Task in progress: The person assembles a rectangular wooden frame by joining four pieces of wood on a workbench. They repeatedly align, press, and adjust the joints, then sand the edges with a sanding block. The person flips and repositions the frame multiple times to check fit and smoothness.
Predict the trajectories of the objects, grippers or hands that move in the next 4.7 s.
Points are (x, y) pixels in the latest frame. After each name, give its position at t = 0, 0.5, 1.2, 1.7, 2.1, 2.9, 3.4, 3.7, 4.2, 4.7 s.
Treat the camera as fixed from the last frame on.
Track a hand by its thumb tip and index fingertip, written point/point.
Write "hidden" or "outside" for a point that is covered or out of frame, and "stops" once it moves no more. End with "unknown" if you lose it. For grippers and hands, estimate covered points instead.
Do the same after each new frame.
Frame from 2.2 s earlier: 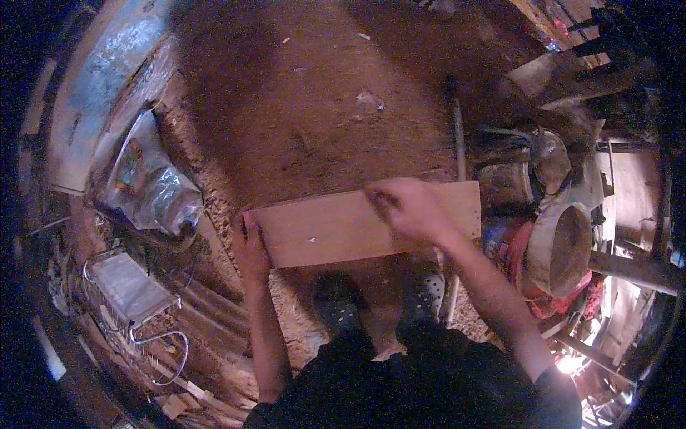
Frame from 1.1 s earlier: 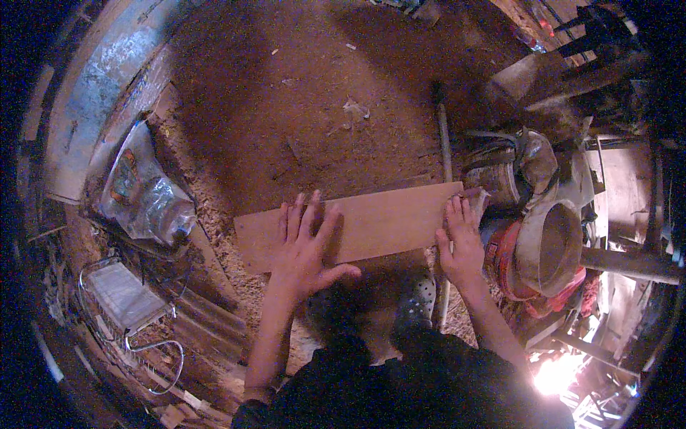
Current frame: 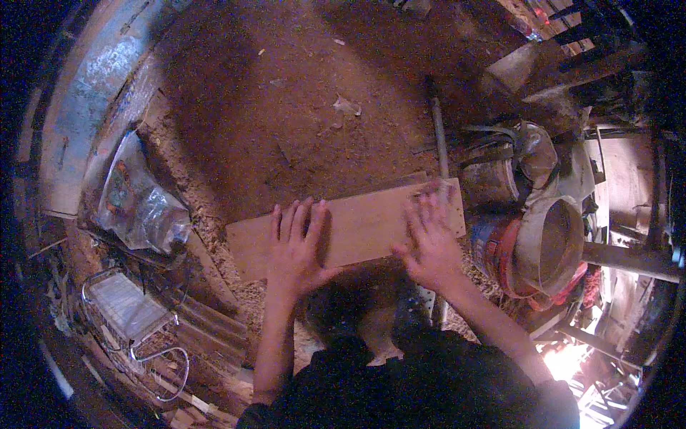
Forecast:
rectangular wooden frame: (347, 227) (345, 232) (342, 231) (336, 231) (334, 227) (340, 187) (346, 189) stops
folded piece of sandpaper: (434, 197) (394, 212) (382, 229) (375, 240) (366, 221) (404, 205) (295, 223) (407, 201) (310, 225) (407, 205)
left hand: (346, 266)/(321, 203) (244, 230)/(230, 207) (218, 230)/(242, 214) (217, 230)/(245, 211) (234, 246)/(235, 216) (227, 166)/(237, 165) (219, 169)/(231, 165) (219, 167)/(229, 164) (222, 177)/(228, 171) (222, 175)/(229, 169)
right hand: (397, 245)/(409, 202) (384, 264)/(380, 221) unknown

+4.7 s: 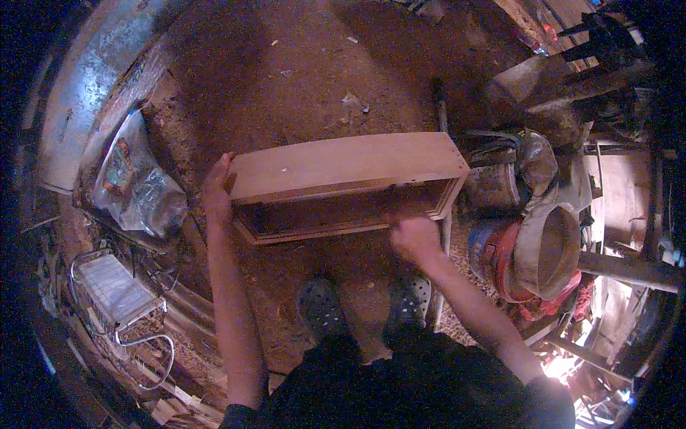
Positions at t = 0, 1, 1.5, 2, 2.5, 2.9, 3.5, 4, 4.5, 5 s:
rectangular wooden frame: (347, 186) (347, 184) (348, 185) (350, 194) (345, 220) (325, 239) (354, 222) stops
folded piece of sandpaper: (407, 205) (411, 197) (390, 209) (330, 236) hidden hidden hidden hidden hidden hidden
left hand: (225, 160)/(231, 155) (228, 161)/(231, 154) (226, 165)/(232, 157) (229, 185)/(228, 174) (237, 226)/(224, 204) (399, 399)/(425, 375) (238, 202)/(240, 198) (234, 202)/(243, 201) stops
right hand: (392, 228)/(395, 226) (395, 222)/(405, 224) (377, 232)/(384, 229) (328, 263)/(334, 258) (368, 249)/(371, 229) (405, 240)/(409, 223) (335, 245)/(335, 228) (378, 248)/(381, 232) (358, 245)/(360, 231) (355, 241)/(358, 226)

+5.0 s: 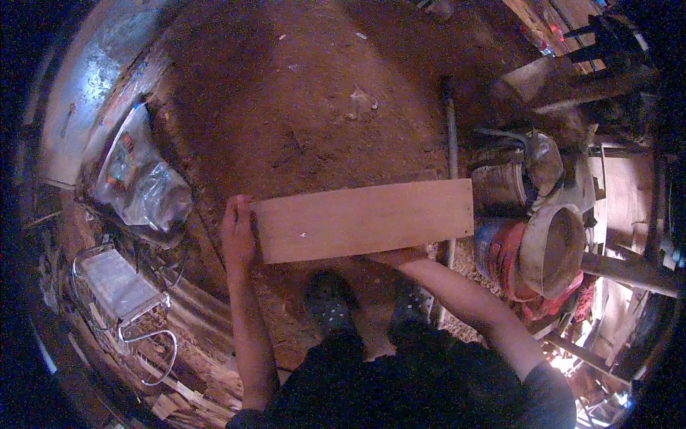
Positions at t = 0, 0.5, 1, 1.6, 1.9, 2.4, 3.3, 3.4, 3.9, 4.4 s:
rectangular wooden frame: (362, 219) (363, 218) (362, 217) (363, 219) (362, 218) (363, 218) (352, 221) (353, 220) (349, 208) (352, 185)
left hand: (241, 199)/(245, 199) (242, 197)/(245, 196) (241, 199)/(248, 199) (243, 200)/(250, 201) (242, 197)/(247, 198) (245, 199)/(251, 199) (217, 249)/(235, 207) (221, 255)/(234, 207) (224, 215)/(245, 188) (233, 166)/(247, 159)
right hand: (362, 237)/(365, 222) (397, 234)/(401, 222) (343, 240)/(345, 226) (355, 243)/(358, 230) (365, 238)/(368, 226) (364, 234)/(368, 222) (358, 236)/(361, 223) (345, 235)/(348, 222) (334, 238)/(336, 226) (391, 233)/(387, 219)

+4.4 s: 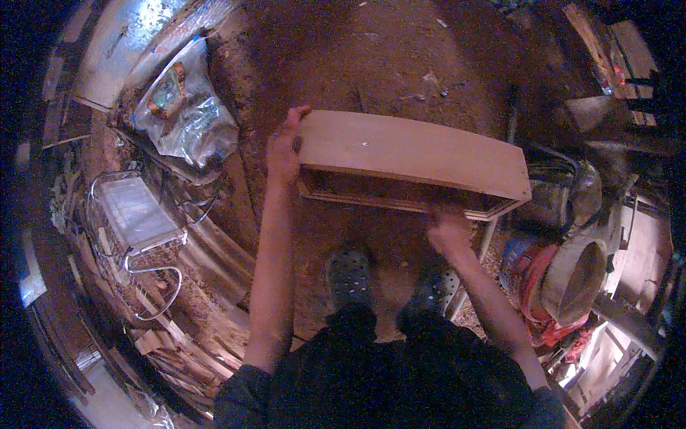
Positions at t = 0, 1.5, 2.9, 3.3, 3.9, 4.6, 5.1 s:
folded piece of sandpaper: (447, 201) (369, 197) (470, 181) (457, 194) (442, 197) (441, 196) (361, 180)
left hand: (295, 114)/(309, 111) (299, 99)/(310, 103) (295, 98)/(305, 99) (292, 95)/(305, 99) (282, 94)/(296, 97) (286, 97)/(302, 100) (293, 102)/(304, 100)
right hand: (431, 220)/(430, 205) (357, 228)/(362, 218) (459, 194)/(465, 199) (443, 212)/(448, 217) (427, 207)/(434, 214) (422, 210)/(430, 219) (351, 206)/(357, 211)

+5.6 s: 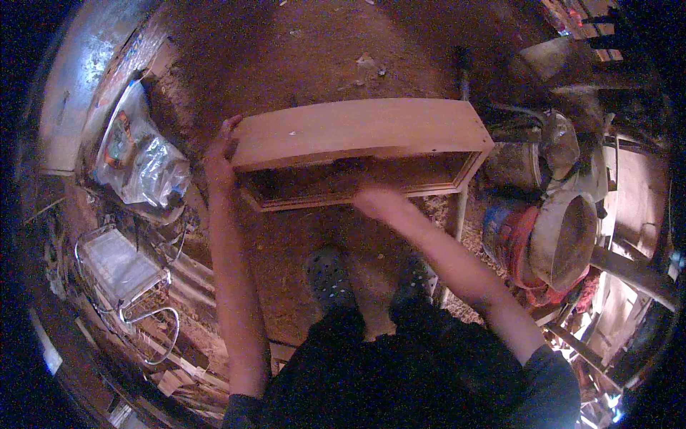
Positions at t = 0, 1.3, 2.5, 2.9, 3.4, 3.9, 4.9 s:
rectangular wooden frame: (360, 152) (358, 189) (358, 213) (358, 221) (363, 188) (361, 186) (357, 180)
left hand: (227, 125)/(241, 118) (230, 183)/(222, 170) (253, 204)/(252, 206) (267, 229)/(248, 226) (261, 219)/(238, 213) (267, 207)/(250, 205) (254, 180)/(249, 186)
right hand: (354, 200)/(349, 192) (490, 156)/(477, 160) (454, 171)/(466, 178) (459, 194)/(474, 190) (489, 184)/(495, 169) (469, 182)/(474, 163) (473, 158)/(476, 142)

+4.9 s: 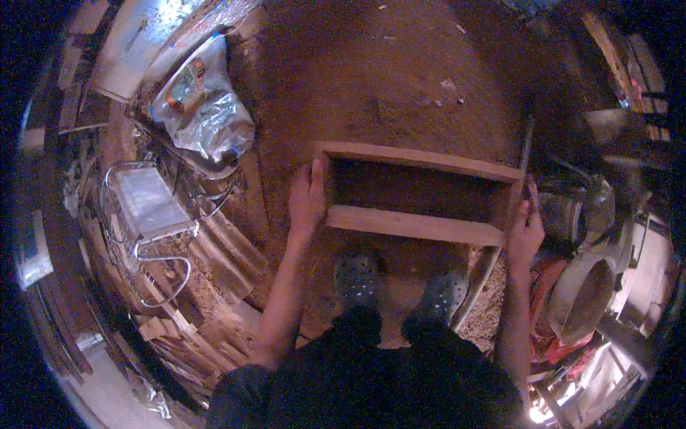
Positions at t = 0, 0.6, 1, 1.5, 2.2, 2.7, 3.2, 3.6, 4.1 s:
folded piece of sandpaper: hidden (352, 138) (317, 188) (336, 210) (414, 215) (415, 215) (508, 201) (437, 199) (264, 166)
left hand: (320, 164)/(309, 168) (301, 169)/(324, 174) (261, 164)/(286, 157) (326, 149)/(320, 145) (328, 147)/(318, 141) (321, 148)/(314, 142) (317, 147)/(311, 142) (393, 207)/(388, 170) (289, 170)/(278, 164)
right hand: (524, 201)/(528, 188) (350, 172)/(341, 147) (325, 220)/(312, 200) (350, 240)/(330, 219) (406, 235)/(403, 218) (410, 245)/(407, 224) (489, 225)/(501, 206) (454, 218)/(448, 204) (472, 207)/(468, 195)

